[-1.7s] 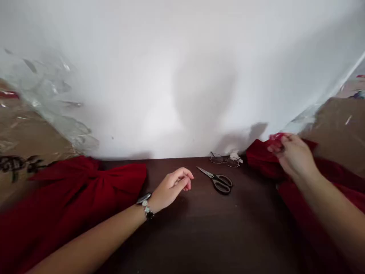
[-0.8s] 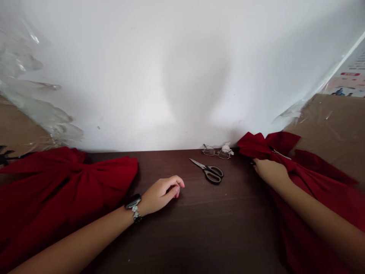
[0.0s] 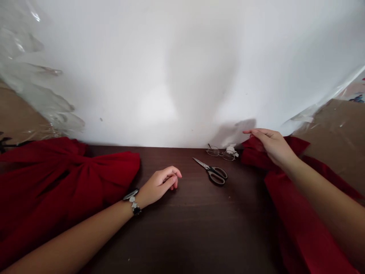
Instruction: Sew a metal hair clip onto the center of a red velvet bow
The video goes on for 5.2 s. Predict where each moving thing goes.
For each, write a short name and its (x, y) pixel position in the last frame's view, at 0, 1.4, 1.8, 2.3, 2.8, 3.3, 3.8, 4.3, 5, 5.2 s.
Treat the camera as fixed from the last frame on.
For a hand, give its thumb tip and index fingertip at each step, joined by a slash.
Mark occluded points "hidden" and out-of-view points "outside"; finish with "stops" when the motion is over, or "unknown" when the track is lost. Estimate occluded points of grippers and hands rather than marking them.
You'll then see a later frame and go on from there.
tangled bundle of red thread: hidden (273, 119) (261, 120) (184, 163) (196, 155) (205, 157) (220, 151) (223, 142) (153, 226) (148, 214)
left hand: (177, 176)/(180, 179) (150, 156)/(154, 165) (141, 149)/(137, 163) (177, 177)/(181, 174) (157, 151)/(154, 163) (159, 152)/(165, 155) (181, 200)/(201, 187) (180, 199)/(195, 174) (167, 171)/(161, 159) (165, 169)/(158, 158)
right hand: (251, 129)/(244, 133) (284, 125)/(285, 113) (265, 124)/(269, 117) (225, 162)/(187, 141) (207, 152)/(203, 146) (216, 154)/(216, 148) (229, 149)/(227, 142) (231, 139)/(232, 136) (203, 156)/(201, 144) (186, 185)/(180, 176)

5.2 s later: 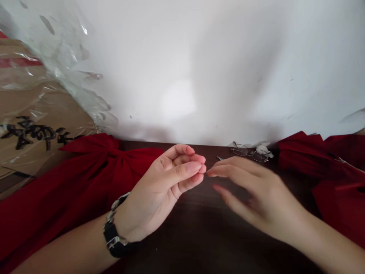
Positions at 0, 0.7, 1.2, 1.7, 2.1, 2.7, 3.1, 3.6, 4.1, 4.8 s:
tangled bundle of red thread: (186, 210) (173, 174) (171, 185) (198, 177) (224, 188) (241, 165) (229, 158) (235, 176) (225, 196) (214, 176)
left hand: (198, 164)/(192, 152) (150, 130)/(132, 118) (162, 181)/(168, 173) (194, 175)/(189, 174) (203, 168)/(192, 184) (189, 147)/(189, 171) (228, 211)/(227, 208) (202, 187)/(195, 200) (210, 179)/(210, 200) (166, 140)/(157, 165)
right hand: (219, 184)/(211, 173) (213, 198)/(212, 214) (214, 184)/(210, 190) (210, 183)/(203, 164) (226, 185)/(227, 188) (244, 161)/(238, 166) (235, 163)/(232, 164) (249, 162)/(251, 158) (232, 202)/(223, 172) (281, 139)/(273, 150)

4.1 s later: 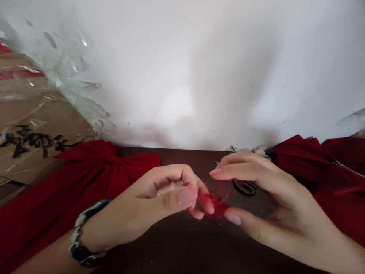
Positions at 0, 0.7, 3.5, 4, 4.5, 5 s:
tangled bundle of red thread: (214, 205) (204, 185) (254, 207) (253, 210) (241, 206) (245, 189)
left hand: (199, 189)/(199, 210) (157, 149)/(147, 175) unknown
right hand: (224, 211)/(214, 180) (270, 147)/(263, 157) (321, 108)/(329, 105) (323, 108)/(326, 107) (304, 119)/(304, 120) (273, 141)/(279, 152)

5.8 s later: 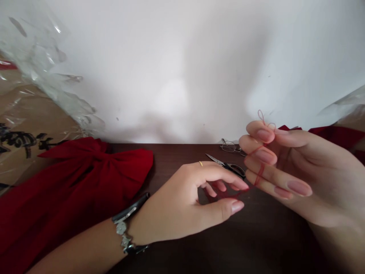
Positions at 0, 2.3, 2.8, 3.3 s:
tangled bundle of red thread: (234, 192) (253, 212) (254, 206) (254, 199)
left hand: (244, 206)/(249, 191) (233, 205)/(235, 217) outside (255, 225)/(251, 211)

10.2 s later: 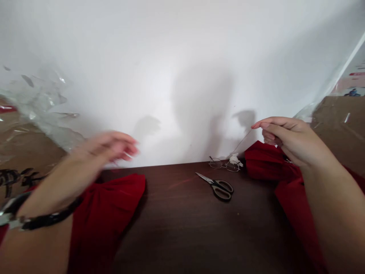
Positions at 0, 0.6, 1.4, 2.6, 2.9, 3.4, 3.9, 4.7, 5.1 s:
tangled bundle of red thread: (117, 167) (154, 236) (153, 233) (150, 238) hidden hidden hidden hidden hidden
left hand: (127, 146)/(136, 143) (195, 179)/(196, 186) (194, 194)/(194, 196) (194, 200)/(193, 204) (198, 196)/(197, 217) (206, 211)/(192, 228) (207, 225)/(201, 229) (201, 214)/(198, 224) (202, 217)/(201, 218)
right hand: (259, 126)/(254, 127) (198, 178)/(190, 185) (206, 195)/(194, 192) (214, 198)/(201, 185) (205, 212)/(198, 210) (204, 217)/(208, 221) (214, 216)/(210, 223) (209, 209)/(214, 218) (208, 208)/(215, 219)

